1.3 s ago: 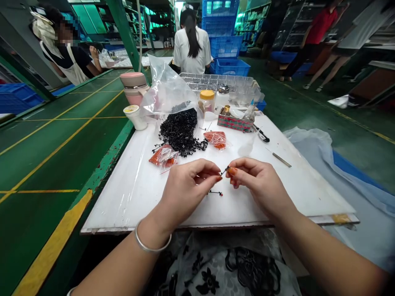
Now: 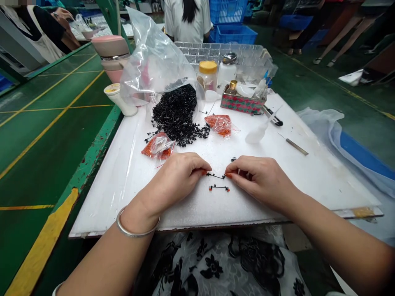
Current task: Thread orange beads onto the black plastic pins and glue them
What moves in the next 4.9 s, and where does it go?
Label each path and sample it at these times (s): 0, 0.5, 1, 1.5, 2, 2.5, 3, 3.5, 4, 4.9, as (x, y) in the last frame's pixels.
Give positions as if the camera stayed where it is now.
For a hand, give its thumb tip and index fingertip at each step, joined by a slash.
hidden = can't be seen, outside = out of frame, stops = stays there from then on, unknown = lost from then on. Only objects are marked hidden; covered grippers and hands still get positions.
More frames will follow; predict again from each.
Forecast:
left hand: (203, 171)/(213, 172) (204, 174)/(211, 175) (204, 175)/(209, 178) (205, 175)/(209, 178) (205, 175)/(209, 177) (205, 176)/(209, 176) (206, 178)/(210, 178) (209, 178)/(211, 179) (209, 179)/(213, 180) (201, 173)/(208, 174)

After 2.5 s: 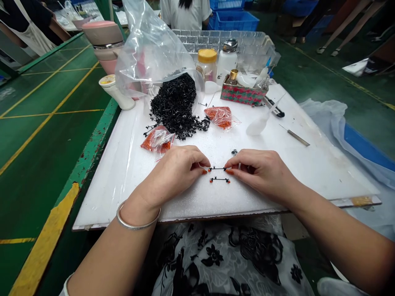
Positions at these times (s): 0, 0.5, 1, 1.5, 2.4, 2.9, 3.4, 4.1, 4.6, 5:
black pin with orange beads: (220, 179) (220, 179) (220, 179) (220, 179) (220, 179) (220, 179) (220, 179) (220, 179) (218, 180) (294, 129)
black pin with orange beads: (218, 169) (218, 169) (219, 169) (219, 170) (218, 170) (218, 170) (218, 170) (218, 170) (219, 178) (296, 127)
right hand: (230, 170)/(226, 170) (232, 170)/(226, 170) (230, 171)/(226, 170) (231, 171)/(227, 170) (240, 168)/(232, 169) (239, 168)/(231, 169) (239, 168)/(232, 170) (234, 172)/(230, 167) (228, 176)/(222, 180) (305, 127)/(299, 137)

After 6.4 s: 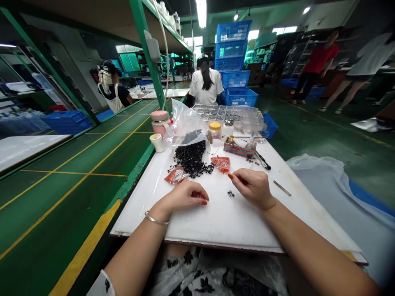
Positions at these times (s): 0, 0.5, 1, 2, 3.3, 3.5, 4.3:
black plastic pin: hidden (191, 178) (193, 180) (205, 180) (206, 181) (208, 176) (208, 170)
left hand: (206, 203)/(208, 201) (190, 180)/(193, 177) (186, 180)/(191, 183) (206, 181)/(206, 182) (207, 179)/(210, 165) (207, 176)/(209, 171) (205, 171)/(208, 170)
right hand: (232, 176)/(233, 183) (228, 182)/(226, 186) (225, 186)/(222, 189) (207, 182)/(204, 176) (208, 174)/(208, 179) (212, 171)/(211, 174) (211, 170)/(209, 172)

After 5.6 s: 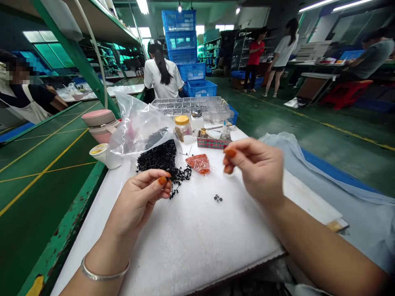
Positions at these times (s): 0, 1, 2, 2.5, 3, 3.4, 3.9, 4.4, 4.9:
black plastic pin: (169, 179) (173, 185) (177, 185) (180, 184) (183, 188) (186, 190) (184, 192) stops
left hand: (169, 179)/(168, 175) (176, 185)/(174, 183) (178, 186)/(179, 180) (180, 187)/(183, 178) (183, 189)/(182, 171) (185, 194)/(185, 171) (182, 196)/(186, 169) (183, 197)/(185, 170) (185, 195)/(183, 168)
right hand: (222, 154)/(221, 157) (227, 191)/(226, 198) (189, 187)/(191, 188) (190, 185)/(191, 186) (190, 184)/(190, 185) (189, 187)/(189, 190) (186, 191)/(190, 193) (189, 190)/(186, 191) (189, 192)/(183, 194)

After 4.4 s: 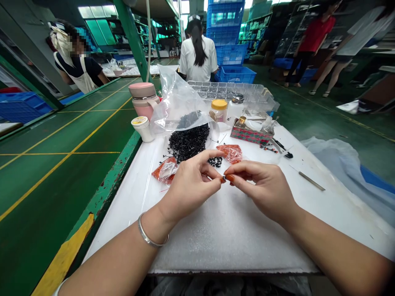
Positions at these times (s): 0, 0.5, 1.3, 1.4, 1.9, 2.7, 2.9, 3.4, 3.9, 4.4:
black plastic pin: (223, 178) (222, 177) (225, 179) (225, 179) (226, 177) (226, 169) (222, 167) (212, 161) (203, 156) (197, 151)
left hand: (220, 181)/(226, 155) (225, 180)/(224, 152) (235, 180)/(224, 151) (235, 180)/(224, 152) (232, 176)/(229, 161) (230, 172)/(229, 161) (230, 172)/(228, 158) (229, 171)/(226, 158) (209, 159)/(206, 151) (203, 150)/(196, 148)
right hand: (229, 175)/(225, 176) (229, 177)/(222, 179) (228, 179)/(226, 183) (230, 178)/(227, 183) (231, 177)/(227, 180) (228, 170)/(219, 170) (227, 170)/(216, 171) (228, 168)/(215, 170) (258, 167)/(250, 169) (257, 186)/(250, 194)

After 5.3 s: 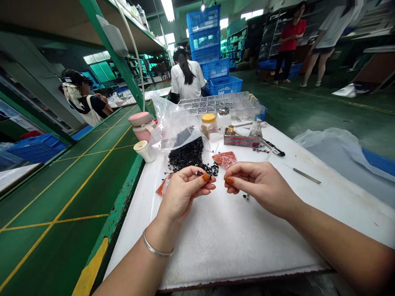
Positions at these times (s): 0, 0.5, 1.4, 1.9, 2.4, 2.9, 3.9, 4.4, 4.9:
black plastic pin: (209, 176) (215, 179) (218, 181) (219, 180) (220, 180) (218, 182) (216, 181) stops
small dark ring: (225, 181) (223, 179) (221, 181) (221, 181) (222, 185) (220, 189) hidden hidden hidden
left hand: (211, 174)/(206, 174) (218, 178)/(216, 178) (220, 183)/(216, 182) (222, 183)/(219, 178) (222, 184)/(220, 179) (221, 184)/(220, 180) (224, 186)/(220, 185) stops
right hand: (226, 179)/(225, 183) (224, 177)/(222, 178) (224, 179)/(222, 180) (223, 180)/(220, 182) (226, 182)/(220, 184) (221, 190)/(219, 186) (226, 189)/(220, 192) (225, 189)/(219, 189) (224, 188)/(226, 190)

